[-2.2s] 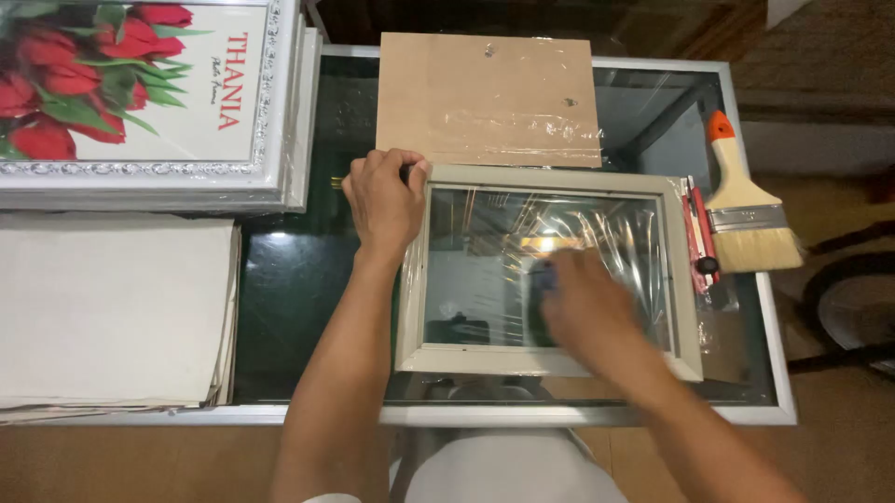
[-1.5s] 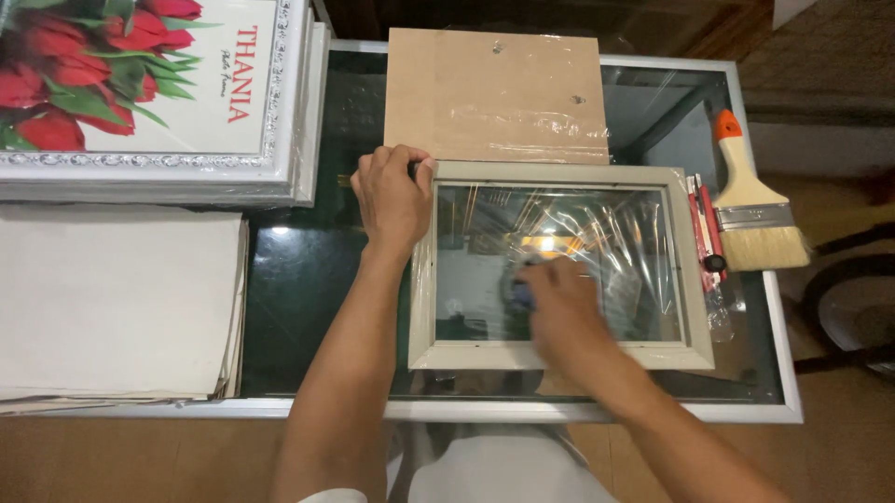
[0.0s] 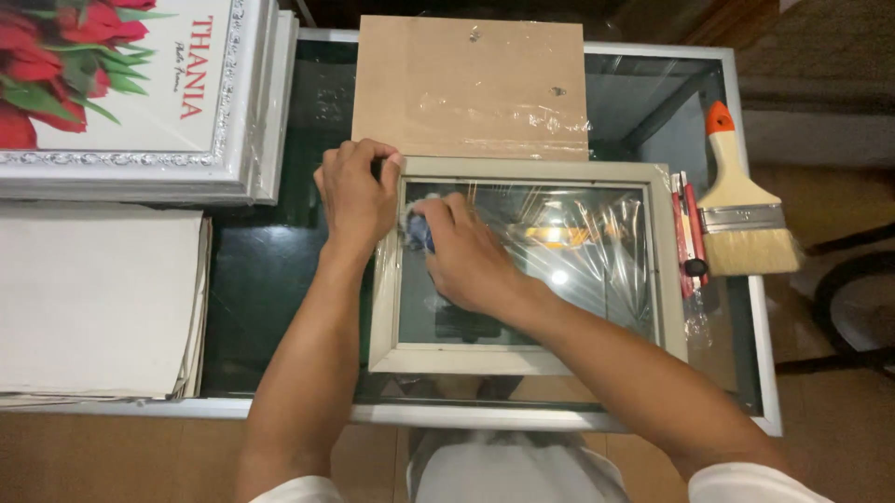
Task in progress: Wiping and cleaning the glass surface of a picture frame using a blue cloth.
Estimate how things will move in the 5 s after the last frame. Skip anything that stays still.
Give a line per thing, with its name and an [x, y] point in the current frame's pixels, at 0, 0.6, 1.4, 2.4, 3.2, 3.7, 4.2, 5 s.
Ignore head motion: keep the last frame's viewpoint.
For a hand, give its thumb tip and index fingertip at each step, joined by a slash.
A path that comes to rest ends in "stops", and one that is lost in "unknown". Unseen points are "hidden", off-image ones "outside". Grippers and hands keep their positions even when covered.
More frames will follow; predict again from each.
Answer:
blue cloth: [418, 228] [504, 228] [436, 131] [472, 207] [437, 203] [628, 270] [546, 205] [499, 254]
left hand: [401, 160]/[392, 159] [488, 239]/[506, 187] [430, 143]/[415, 100] [457, 210]/[447, 192] [438, 234]/[421, 195] [628, 286]/[600, 270] [557, 238]/[536, 204] [500, 287]/[488, 261]
right hand: [438, 255]/[421, 209] [510, 252]/[497, 210] [627, 178]/[639, 156] [621, 178]/[634, 156] [621, 176]/[629, 153] [619, 175]/[625, 153] [623, 176]/[626, 155] [629, 173]/[631, 155]

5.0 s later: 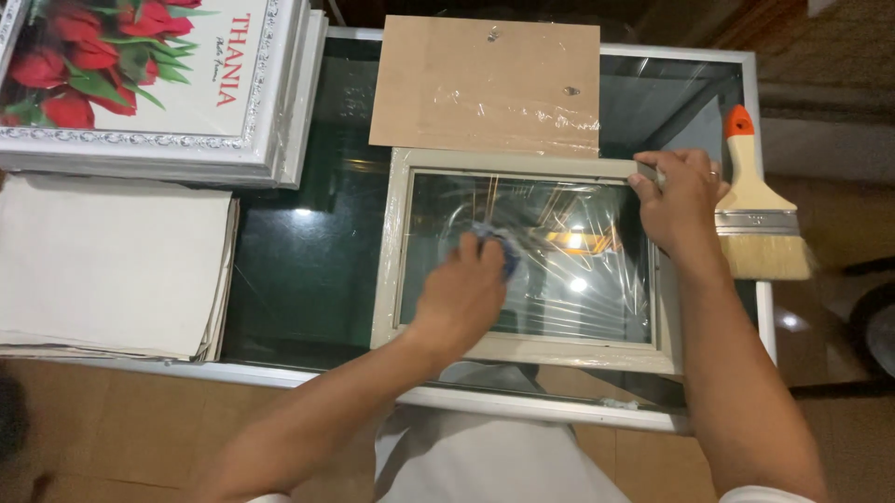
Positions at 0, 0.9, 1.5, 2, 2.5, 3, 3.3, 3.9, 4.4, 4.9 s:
blue cloth: [494, 249] [519, 286] [471, 252] [657, 261] [456, 231] [633, 204] [622, 303] [543, 292] [526, 237] [488, 242]
left hand: [493, 281]/[483, 255] [496, 311]/[522, 280] [465, 281]/[463, 240] [633, 261]/[633, 254] [456, 259]/[440, 227] [608, 209]/[611, 196] [600, 309]/[612, 293] [527, 321]/[539, 282] [513, 259]/[510, 226] [471, 253]/[465, 229]

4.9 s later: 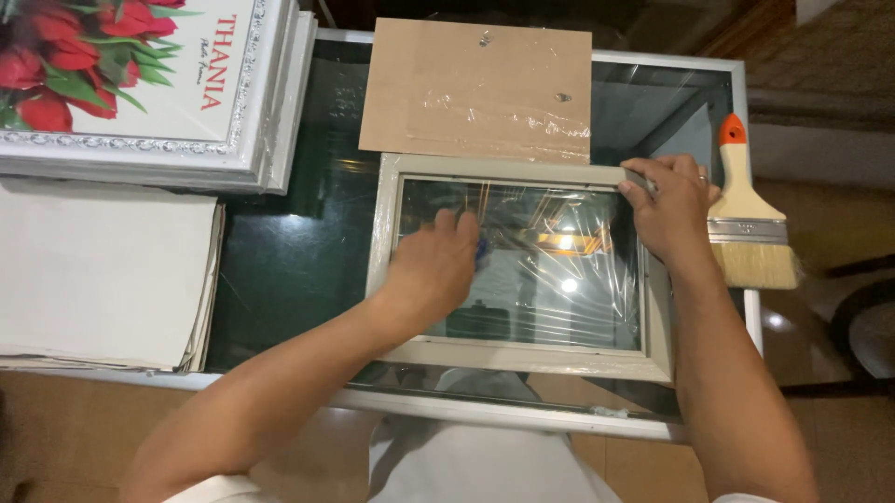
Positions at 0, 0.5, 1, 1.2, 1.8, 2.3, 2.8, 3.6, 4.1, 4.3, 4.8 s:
blue cloth: [480, 247] [491, 300] [610, 259] [510, 238] [640, 233] [449, 236] [636, 271] [652, 281] [503, 284] [628, 293] [477, 319]
left hand: [462, 259]/[456, 234] [489, 323]/[478, 284] [603, 276]/[589, 250] [493, 260]/[483, 239] [622, 244]/[614, 227] [443, 261]/[424, 239] [608, 272]/[605, 266] [621, 282]/[623, 269] [491, 302]/[480, 272] [600, 296]/[600, 287] [463, 339]/[473, 296]

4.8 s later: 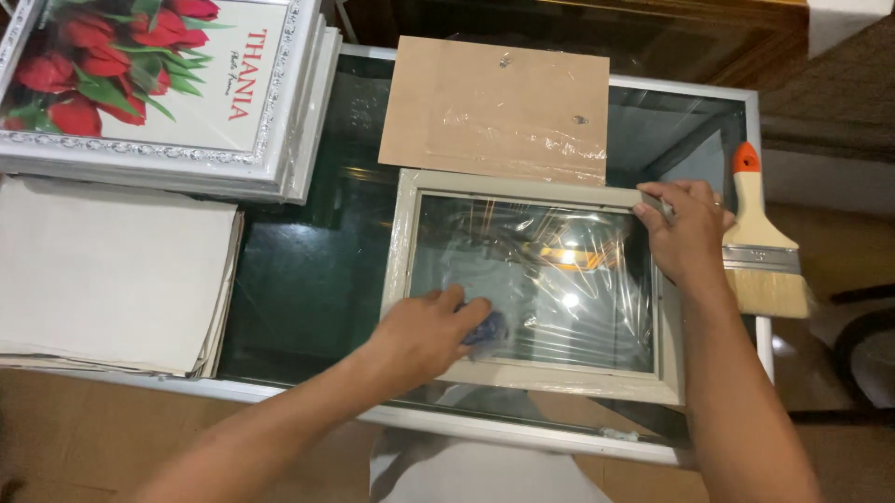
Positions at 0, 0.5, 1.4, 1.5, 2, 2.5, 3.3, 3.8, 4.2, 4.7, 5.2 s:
blue cloth: [484, 328] [641, 339] [648, 322] [612, 314] [569, 251] [491, 259] [500, 271] [629, 279] [496, 277] [636, 271] [464, 265]
left hand: [469, 348]/[481, 306] [621, 322]/[647, 316] [635, 310]/[649, 305] [588, 307]/[615, 300] [556, 263]/[575, 247] [470, 272]/[485, 240] [476, 277]/[505, 254] [610, 267]/[634, 259] [471, 272]/[507, 254] [619, 258]/[647, 242] [441, 266]/[463, 246]

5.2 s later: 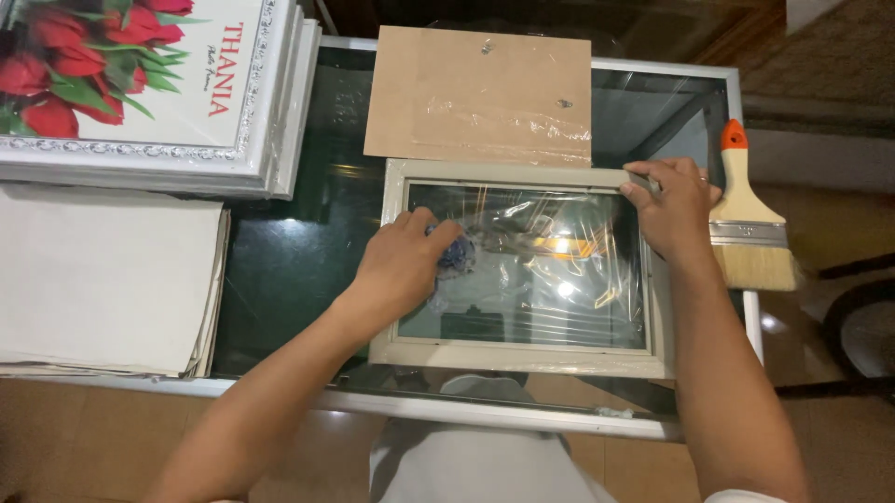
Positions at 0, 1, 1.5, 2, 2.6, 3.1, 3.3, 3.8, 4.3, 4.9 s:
blue cloth: [453, 251] [516, 279] [485, 312] [611, 326] [453, 264] [588, 204] [625, 202] [631, 317] [442, 220] [519, 210]
left hand: [430, 254]/[451, 233] [500, 268]/[519, 263] [476, 303]/[500, 300] [601, 334]/[627, 318] [443, 283]/[434, 250] [561, 216]/[560, 200] [597, 211]/[596, 189] [599, 308]/[613, 295] [432, 236]/[410, 214] [498, 220]/[495, 204]

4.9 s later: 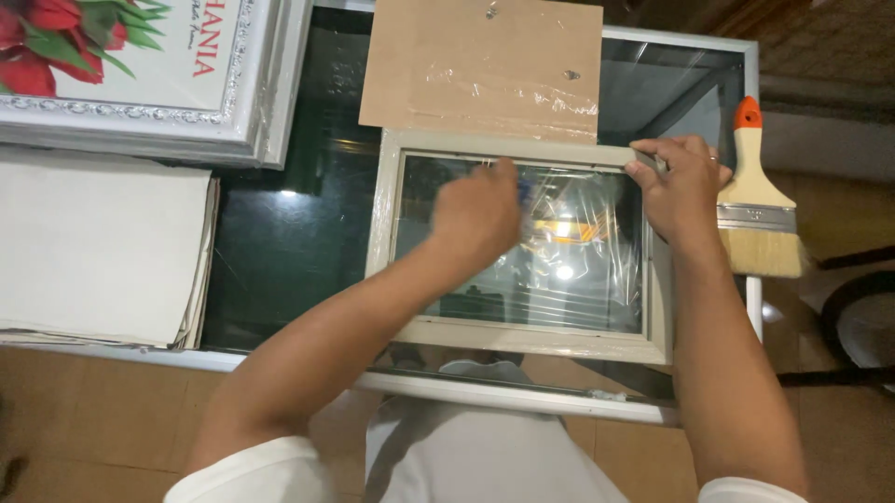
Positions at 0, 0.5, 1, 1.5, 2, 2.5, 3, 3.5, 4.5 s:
blue cloth: [522, 191] [455, 292] [662, 298] [451, 240] [628, 237] [636, 248] [644, 260] [440, 287] [635, 198]
left hand: [499, 201]/[496, 184] [437, 298]/[430, 276] [630, 301]/[649, 274] [433, 249]/[430, 228] [600, 238]/[600, 231] [482, 183]/[476, 177] [618, 251]/[624, 240] [409, 287]/[416, 280] [605, 199]/[605, 194]

